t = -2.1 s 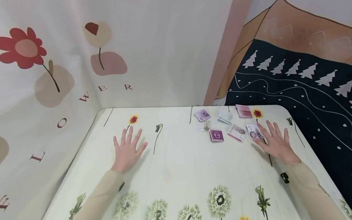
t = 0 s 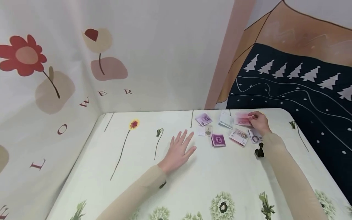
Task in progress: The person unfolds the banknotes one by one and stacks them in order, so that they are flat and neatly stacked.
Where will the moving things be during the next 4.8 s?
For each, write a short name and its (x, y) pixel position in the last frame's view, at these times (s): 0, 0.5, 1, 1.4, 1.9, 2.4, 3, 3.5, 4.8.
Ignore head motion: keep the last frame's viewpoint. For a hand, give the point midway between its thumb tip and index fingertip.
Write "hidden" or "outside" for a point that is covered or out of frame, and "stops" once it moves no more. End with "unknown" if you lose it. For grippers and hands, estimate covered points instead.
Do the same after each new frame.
pink 100-yuan banknote: (244, 120) (246, 119) (242, 122) (232, 124) (223, 130) (213, 135) (201, 138) (195, 142) (191, 146)
left hand: (189, 141) (216, 137) (221, 124) (218, 123) (211, 129) (203, 134) (196, 137) (190, 139) (177, 143)
right hand: (245, 117) (249, 116) (245, 119) (236, 121) (225, 128) (212, 134) (197, 140) (192, 142) (195, 142)

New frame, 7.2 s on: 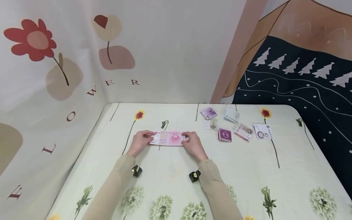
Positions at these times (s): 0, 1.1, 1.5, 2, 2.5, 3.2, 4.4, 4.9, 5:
left hand: (149, 137) (148, 139) (151, 135) (161, 134) (179, 134) (203, 132) (212, 124) (215, 123) (215, 123)
right hand: (177, 139) (177, 140) (179, 139) (190, 137) (209, 132) (231, 119) stops

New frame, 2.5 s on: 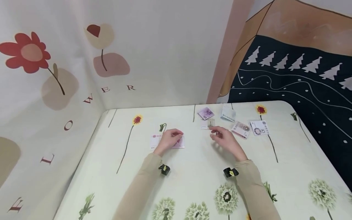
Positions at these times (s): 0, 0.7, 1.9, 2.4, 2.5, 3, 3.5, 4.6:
green 50-yuan banknote: (228, 114) (228, 114) (226, 114) (225, 115) (226, 115) (225, 116) (224, 116) (220, 115)
left hand: (177, 135) (201, 132) (209, 123) (212, 122) (212, 123) (217, 120) (218, 118) (212, 118)
right hand: (206, 132) (227, 118) (227, 115) (227, 115) (227, 116) (226, 117) (227, 118) (219, 116)

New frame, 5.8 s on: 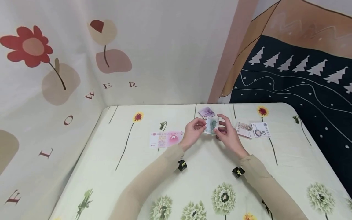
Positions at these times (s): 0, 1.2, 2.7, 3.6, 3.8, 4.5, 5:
green 50-yuan banknote: (212, 126) (200, 134) (176, 136) (168, 137) stops
left hand: (201, 126) (179, 134) (157, 136) (148, 137) stops
right hand: (212, 122) (208, 133) (184, 134) (175, 135) stops

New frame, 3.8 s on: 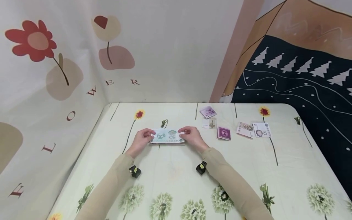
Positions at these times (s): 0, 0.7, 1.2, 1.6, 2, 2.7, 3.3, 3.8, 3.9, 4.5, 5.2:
left hand: (149, 136) (149, 136) (148, 136) (148, 134) (156, 136) (171, 139) (192, 140) (212, 139) (217, 139) (227, 138) (225, 139)
right hand: (175, 134) (173, 135) (174, 135) (185, 130) (198, 132) (224, 139) (243, 132) (243, 127) stops

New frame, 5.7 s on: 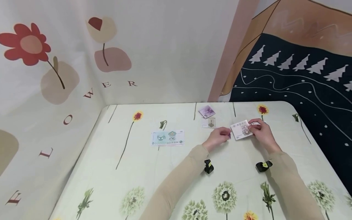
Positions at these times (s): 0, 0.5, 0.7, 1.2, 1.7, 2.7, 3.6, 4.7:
brown 20-yuan banknote: (241, 130) (238, 131) (234, 132) (221, 131) (210, 130) (204, 133) (201, 136) (191, 136)
left hand: (226, 136) (225, 134) (222, 132) (209, 130) (199, 127) (196, 129) (182, 132) (170, 133)
right hand: (245, 125) (241, 127) (237, 128) (224, 130) (212, 130) (203, 130) (207, 133) (198, 133)

